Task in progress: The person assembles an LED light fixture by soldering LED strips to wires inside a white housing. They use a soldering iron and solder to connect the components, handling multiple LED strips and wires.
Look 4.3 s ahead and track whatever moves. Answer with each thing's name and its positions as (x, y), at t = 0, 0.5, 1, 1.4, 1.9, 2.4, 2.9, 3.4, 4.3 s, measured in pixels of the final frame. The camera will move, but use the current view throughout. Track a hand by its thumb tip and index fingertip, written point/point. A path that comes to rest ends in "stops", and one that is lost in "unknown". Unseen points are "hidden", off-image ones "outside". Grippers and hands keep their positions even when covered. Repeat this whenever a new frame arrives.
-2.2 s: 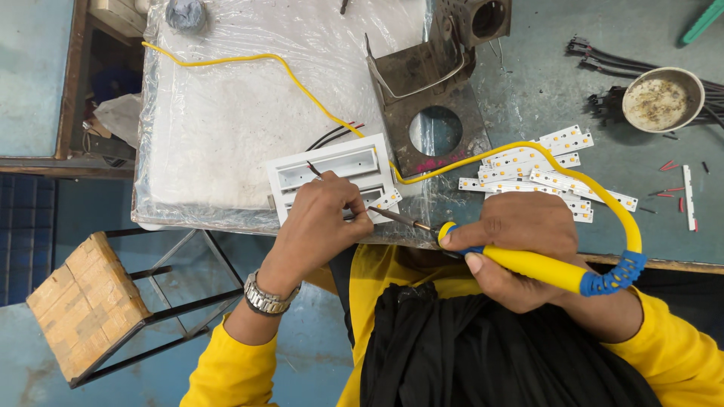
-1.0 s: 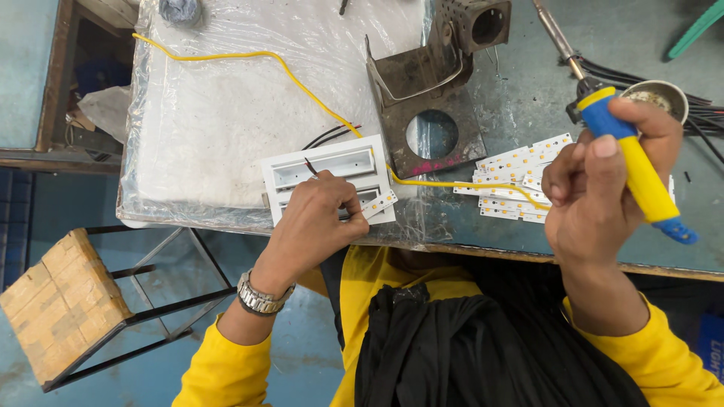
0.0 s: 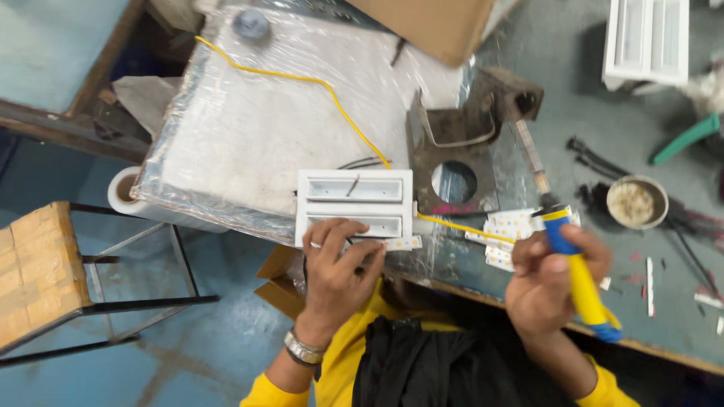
yellow and blue soldering iron: (569, 251) (623, 225) (587, 210) (584, 193) (566, 168) (572, 152) stops
round metal flux cup: (636, 202) (636, 202) (636, 202) (636, 202) (636, 202) (636, 202) (636, 202) (636, 202) (465, 204)
white LED strip: (396, 243) (403, 261) (409, 271) stops
black lead wire with red tip: (353, 187) (353, 187) (354, 190) (367, 185) (368, 182) (381, 190) (376, 197) (375, 220) (379, 205)
left hand: (383, 250)/(377, 245) (385, 258)/(372, 250) (358, 198)/(348, 167) (375, 188)/(376, 165) (384, 181)/(384, 170) (392, 192)/(393, 190) (378, 204)/(376, 195) (366, 218)/(361, 221) (401, 216)/(399, 211)
right hand: (561, 265)/(569, 235) (610, 236)/(612, 199) (573, 197)/(568, 177) (577, 178)/(575, 158) (548, 158)/(562, 126) (520, 199)/(520, 165) (713, 311)/(714, 305) (608, 235)/(690, 182) (453, 232)/(458, 177)

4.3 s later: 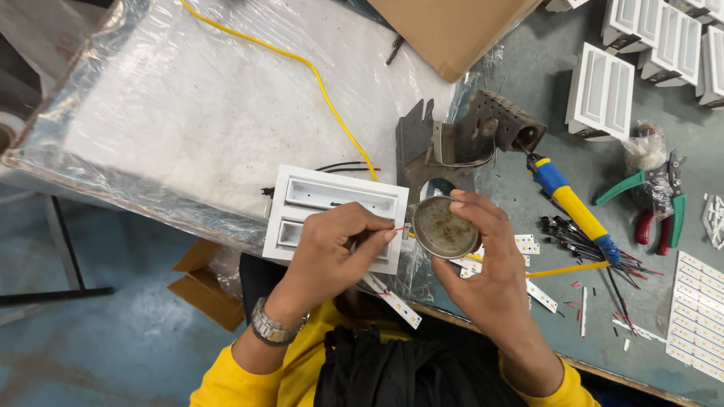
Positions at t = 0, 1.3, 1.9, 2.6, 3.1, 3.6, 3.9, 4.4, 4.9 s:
round metal flux cup: (446, 227) (421, 238) (416, 238) (429, 233) (424, 236) (421, 238) (422, 237) (420, 238) (429, 234)
black lead wire with red tip: (387, 232) (362, 211) (360, 210) (382, 231) (382, 231) (380, 232) (382, 231) (380, 230) (386, 228)
right hand: (435, 256)/(457, 205) (413, 266)/(423, 212) (410, 266)/(418, 214) (422, 262)/(437, 208) (419, 265)/(428, 215) (419, 267)/(422, 220) (420, 267)/(424, 217) (419, 268)/(422, 219) (422, 265)/(438, 207)

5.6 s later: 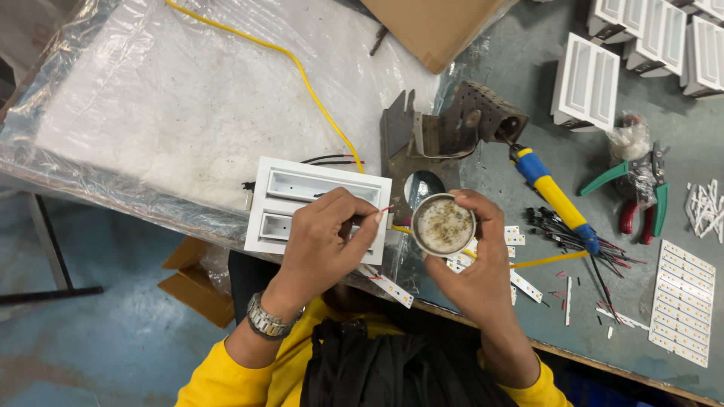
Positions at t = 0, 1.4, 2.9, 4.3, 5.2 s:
round metal flux cup: (442, 225) (449, 197) stops
white LED strip: (525, 286) (514, 289) (337, 233) (377, 237) (375, 241)
black lead wire with red tip: (373, 213) (323, 223) (299, 217) (331, 219) (333, 220)
left hand: (375, 218)/(371, 216) (323, 231)/(320, 222) (312, 246)/(315, 236) (350, 259)/(351, 252) (348, 261)/(350, 256)
right hand: (430, 252)/(460, 200) (509, 294)/(515, 282) (365, 220)/(362, 209) (381, 237)/(379, 220) (384, 239)/(380, 222)

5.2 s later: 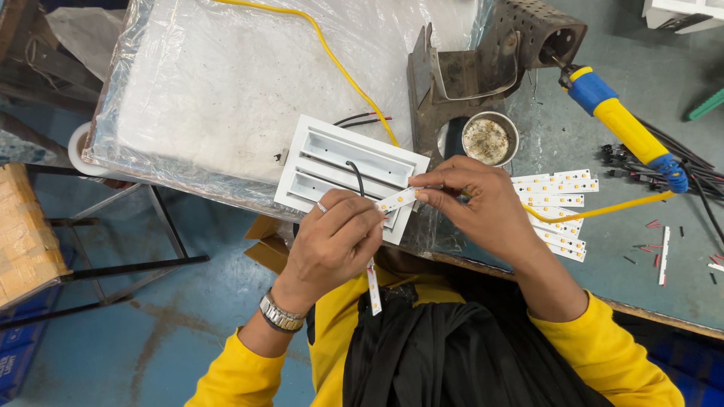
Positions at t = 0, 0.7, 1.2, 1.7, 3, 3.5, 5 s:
yellow and blue soldering iron: (613, 116) (613, 116) (613, 116) (613, 116) (608, 113) (669, 147) (537, 288)
white LED strip: (403, 198) (406, 198) (413, 192) stops
black lead wire with red tip: (359, 181) (361, 180) (363, 179) (364, 177) (362, 165) stops
right hand: (419, 196)/(414, 179) (421, 197)/(413, 179) (426, 195)/(425, 168) (435, 202)/(434, 169) (576, 90)/(618, 66) (640, 93)/(646, 66) (511, 258)/(507, 234)

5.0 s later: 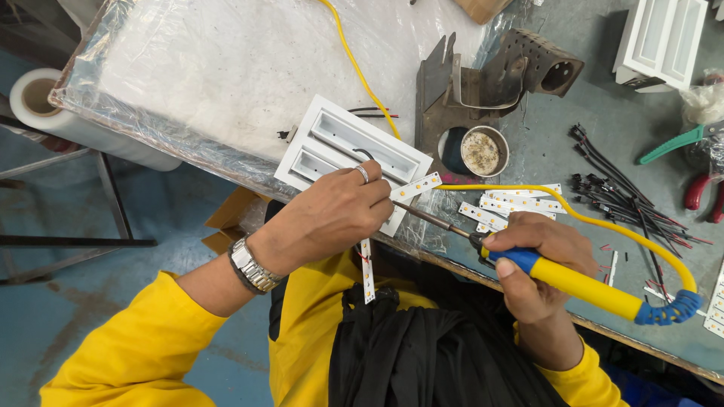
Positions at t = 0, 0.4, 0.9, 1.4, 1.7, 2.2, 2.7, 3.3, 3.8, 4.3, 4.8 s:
yellow and blue soldering iron: (549, 272) (545, 280) (551, 275) (539, 281) (552, 281) (549, 269) (584, 268) (682, 237) (638, 157) (633, 144) (628, 147)
white LED strip: (414, 189) (414, 191) (415, 191) (415, 190) (414, 189) (415, 190) (415, 190) (402, 196) stops
white light fixture housing: (353, 165) (353, 167) (353, 167) (353, 167) (354, 168) (354, 168) (354, 168) (342, 172) stops
black lead wire with red tip: (368, 156) (368, 158) (368, 158) (367, 158) (366, 157) (367, 158) (367, 159) (357, 167) stops
left hand: (372, 213)/(367, 213) (373, 217)/(367, 216) (373, 217)/(367, 216) (374, 219)/(369, 217) (373, 218)/(366, 218) (371, 220)/(366, 217) (372, 219)/(367, 218) (358, 229)/(367, 215) (352, 226)/(361, 215) stops
right hand: (500, 260)/(497, 238) (491, 268)/(487, 245) (499, 261)/(497, 241) (486, 266)/(483, 245) (499, 268)/(495, 246) (498, 259)/(494, 242) (547, 264)/(530, 245) (626, 233)/(628, 222) (592, 146)/(597, 132) (593, 134)/(598, 123) (589, 135)/(594, 134)

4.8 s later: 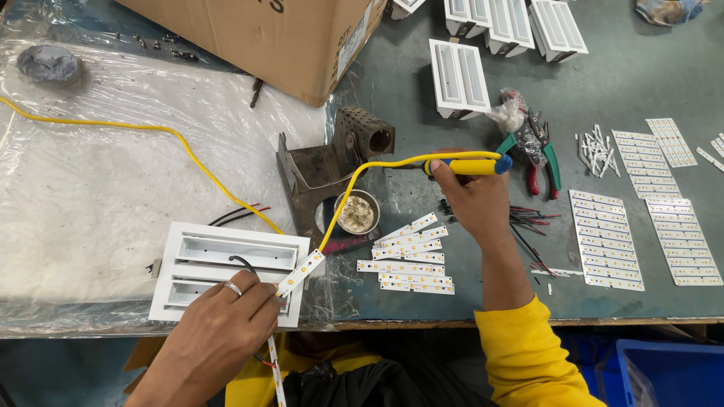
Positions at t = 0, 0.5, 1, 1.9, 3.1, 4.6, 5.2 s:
yellow and blue soldering iron: (458, 167) (459, 158) (465, 162) (466, 163) (434, 258) (424, 259) (426, 259)
left hand: (261, 324)/(268, 305) (261, 320)/(269, 304) (262, 321)/(267, 310) (268, 315)/(267, 307) (275, 306)/(268, 307) stops
right hand: (433, 164)/(439, 161) (435, 156)/(441, 166) (443, 159)/(444, 161) (439, 159)/(447, 170) (402, 264)/(395, 248) (393, 265)/(387, 254) (394, 264)/(391, 256)

